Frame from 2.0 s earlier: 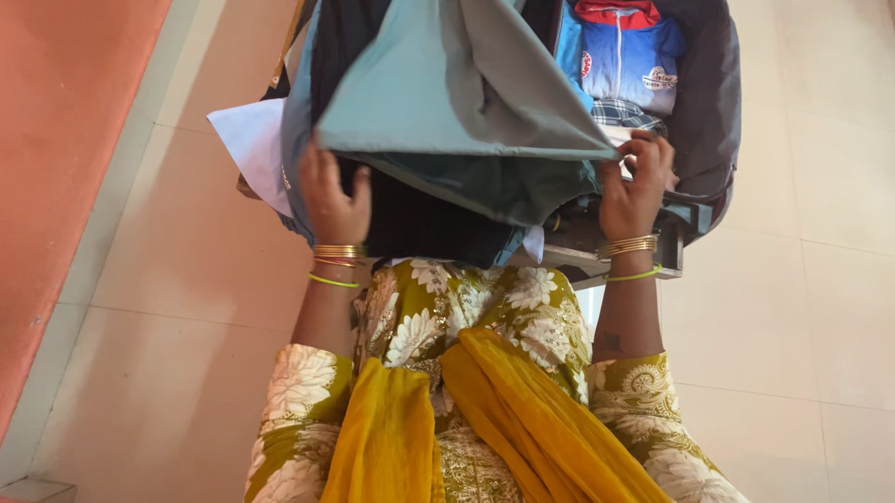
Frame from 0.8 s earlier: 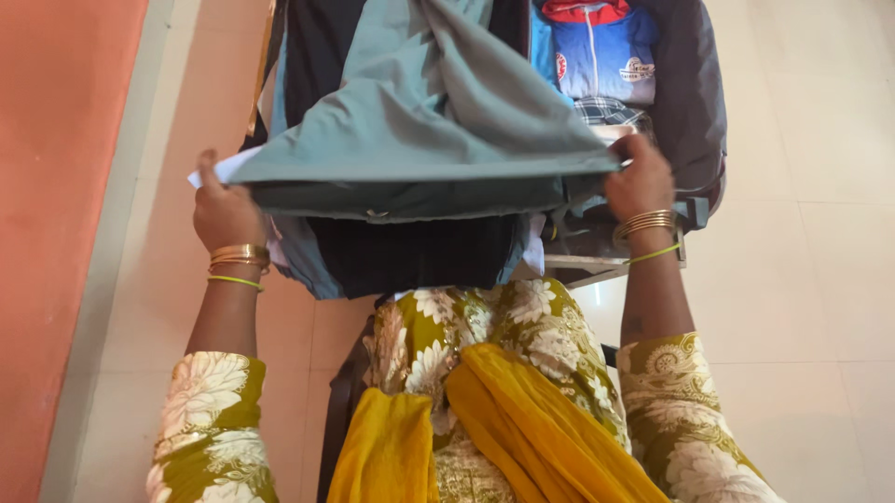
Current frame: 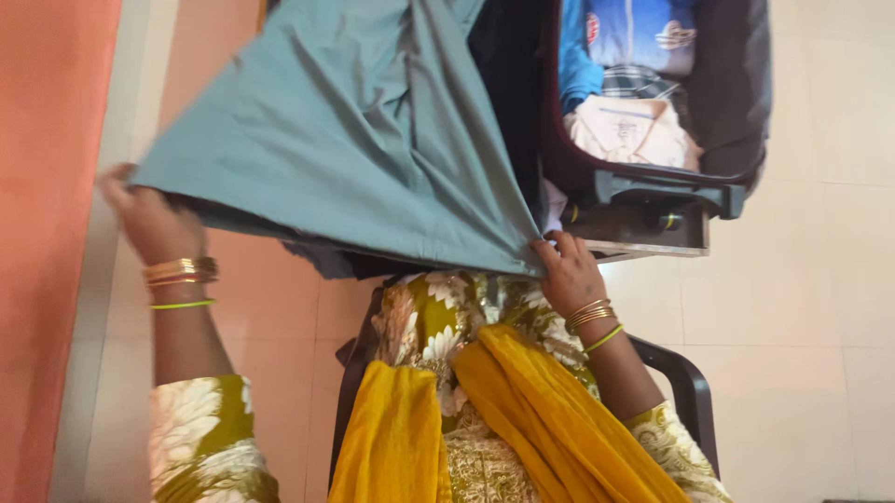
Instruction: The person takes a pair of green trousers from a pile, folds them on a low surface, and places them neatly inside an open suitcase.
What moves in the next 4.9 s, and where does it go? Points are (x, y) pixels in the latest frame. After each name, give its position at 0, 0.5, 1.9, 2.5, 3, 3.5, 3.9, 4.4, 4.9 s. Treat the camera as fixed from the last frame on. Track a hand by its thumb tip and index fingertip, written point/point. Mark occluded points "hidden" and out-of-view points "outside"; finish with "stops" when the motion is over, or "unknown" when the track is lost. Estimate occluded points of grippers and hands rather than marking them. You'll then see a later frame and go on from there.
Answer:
green trousers: (371, 119) (362, 141) (432, 163) (437, 162) (392, 156) (443, 132) (427, 140) (407, 126) (398, 155)
left hand: (169, 196)/(161, 173) (227, 220)/(204, 194) (334, 242)/(317, 237) (357, 162)/(363, 138) (242, 165)/(256, 159) (193, 196)/(188, 198) (207, 217)/(222, 205) (168, 109)/(147, 78) (239, 249)/(222, 230)
right hand: (547, 271)/(537, 240) (452, 298)/(441, 251) (635, 125)/(624, 107) (572, 170)/(576, 149) (563, 202)/(573, 187) (727, 106)/(722, 108) (667, 150)/(692, 121) (652, 105)/(636, 97) (595, 259)/(580, 254)

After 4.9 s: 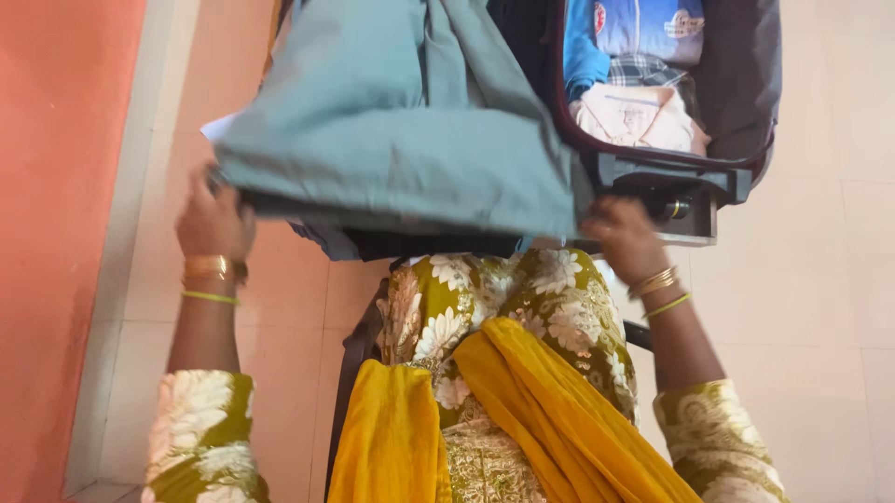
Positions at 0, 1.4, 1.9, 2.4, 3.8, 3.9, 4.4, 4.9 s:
green trousers: (406, 112) (398, 92) (397, 102) (389, 91) (409, 102) (409, 103) (408, 104) (391, 92)
left hand: (246, 201)/(231, 181) (392, 180)/(373, 152) (387, 189)/(370, 159) (382, 193)/(367, 164) (383, 197)/(368, 168) (383, 197)/(367, 168) stops
right hand: (599, 226)/(584, 221) (463, 187)/(461, 177) outside (512, 27)/(506, 14) (477, 296)/(490, 268) (473, 290)/(485, 264) (468, 257)/(480, 222) (448, 116)/(469, 110)

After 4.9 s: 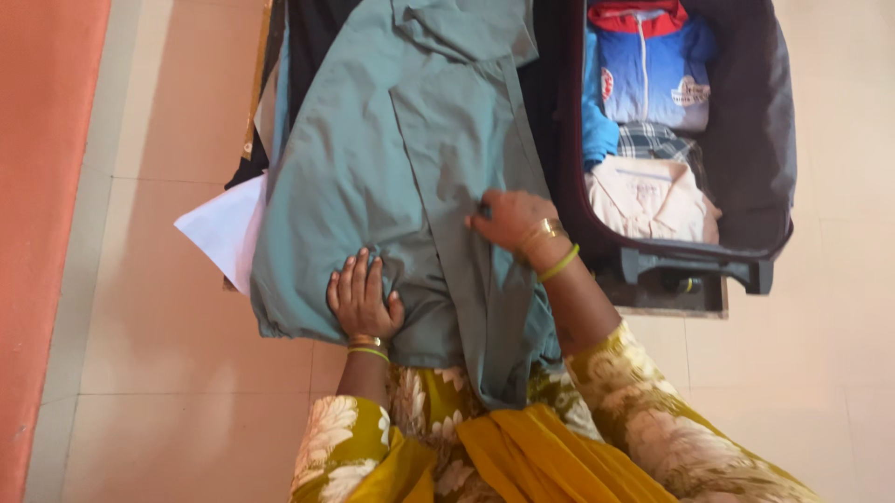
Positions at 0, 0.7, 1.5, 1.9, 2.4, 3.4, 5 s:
green trousers: (406, 189) (400, 195) (422, 278) (397, 268) (404, 210) (400, 221) (401, 208)
left hand: (394, 289)/(377, 258) (389, 286)/(373, 257) (394, 300)/(373, 277) (392, 308)/(374, 284) (391, 307)/(374, 277) stops
right hand: (467, 218)/(487, 207) (494, 70)/(494, 66) (509, 445)/(512, 437) (478, 321)/(465, 319) (479, 203)/(475, 194) (479, 436)/(460, 394) (520, 285)/(493, 280)

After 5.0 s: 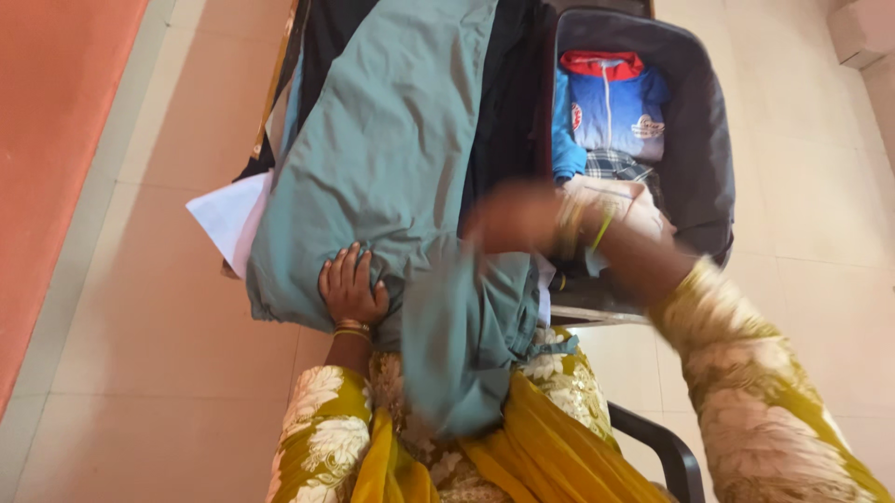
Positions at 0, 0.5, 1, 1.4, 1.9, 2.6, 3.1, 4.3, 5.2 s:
green trousers: (392, 189) (403, 180) (411, 188) (410, 191) (416, 200) (398, 213) (398, 228) (404, 229) (398, 222)
left hand: (379, 281)/(368, 254) (381, 285)/(369, 256) (386, 285)/(373, 258) (387, 281)/(373, 254) (396, 284)/(377, 255) (396, 295)/(373, 261) (394, 294)/(376, 264) (385, 296)/(365, 267) (422, 278)/(409, 246)
right hand: (491, 253)/(469, 252) (511, 263)/(509, 259) (453, 391)/(450, 388) (470, 366)/(470, 357) (458, 361)/(454, 345) (493, 383)/(491, 374) (470, 392)/(476, 381) (473, 384)/(472, 372) (489, 359)/(487, 346)

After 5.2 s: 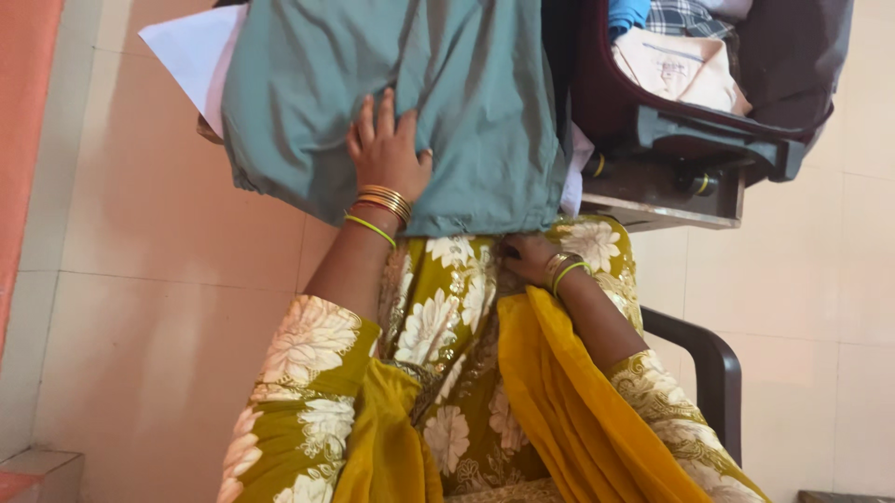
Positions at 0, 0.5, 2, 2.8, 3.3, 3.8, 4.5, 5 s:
green trousers: (399, 77) (404, 69) (387, 138) (395, 146) stops
left hand: (428, 154)/(413, 112) (417, 153)/(408, 118) (364, 145)/(339, 101) (388, 162)/(375, 114) stops
right hand: (503, 261)/(502, 247) (514, 251)/(507, 233) (484, 281)/(472, 280) (478, 278)/(470, 265) (476, 277)/(469, 262) (476, 275)/(471, 260) (562, 205)/(548, 195) (535, 184)/(558, 155)

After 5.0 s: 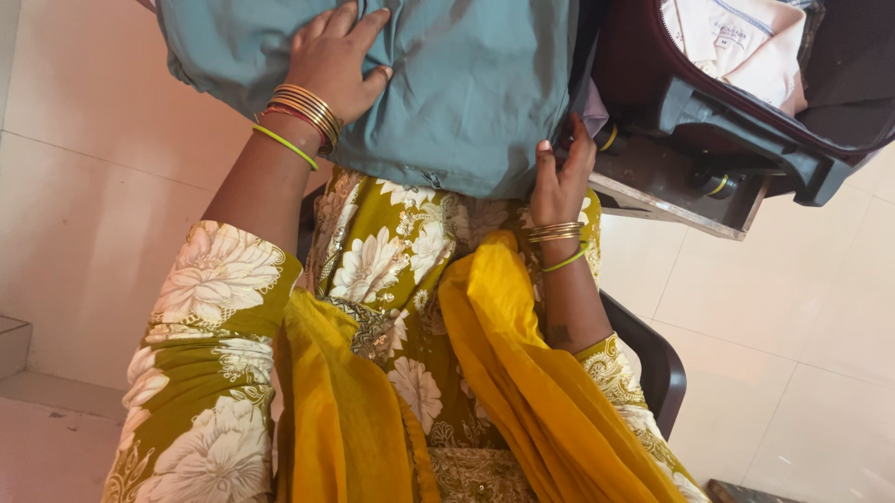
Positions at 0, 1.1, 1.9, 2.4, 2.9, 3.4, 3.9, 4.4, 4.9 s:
green trousers: (399, 56) (376, 65) (344, 67) (355, 21) outside outside outside outside (416, 10)
left hand: (386, 73)/(383, 11) (418, 77)/(414, 25) (436, 133)/(460, 87) (470, 104)/(489, 73) (483, 101)/(512, 65) (460, 107)/(479, 57) (485, 146)/(540, 82) (495, 245)/(540, 203) (439, 66)/(441, 31)
right hand: (543, 142)/(576, 115) (463, 222)/(475, 159) (490, 187)/(490, 179) (513, 11)/outside outside (501, 12)/(513, 5) (579, 42)/(588, 49) (549, 124)/(558, 120) (599, 140)/(587, 131)

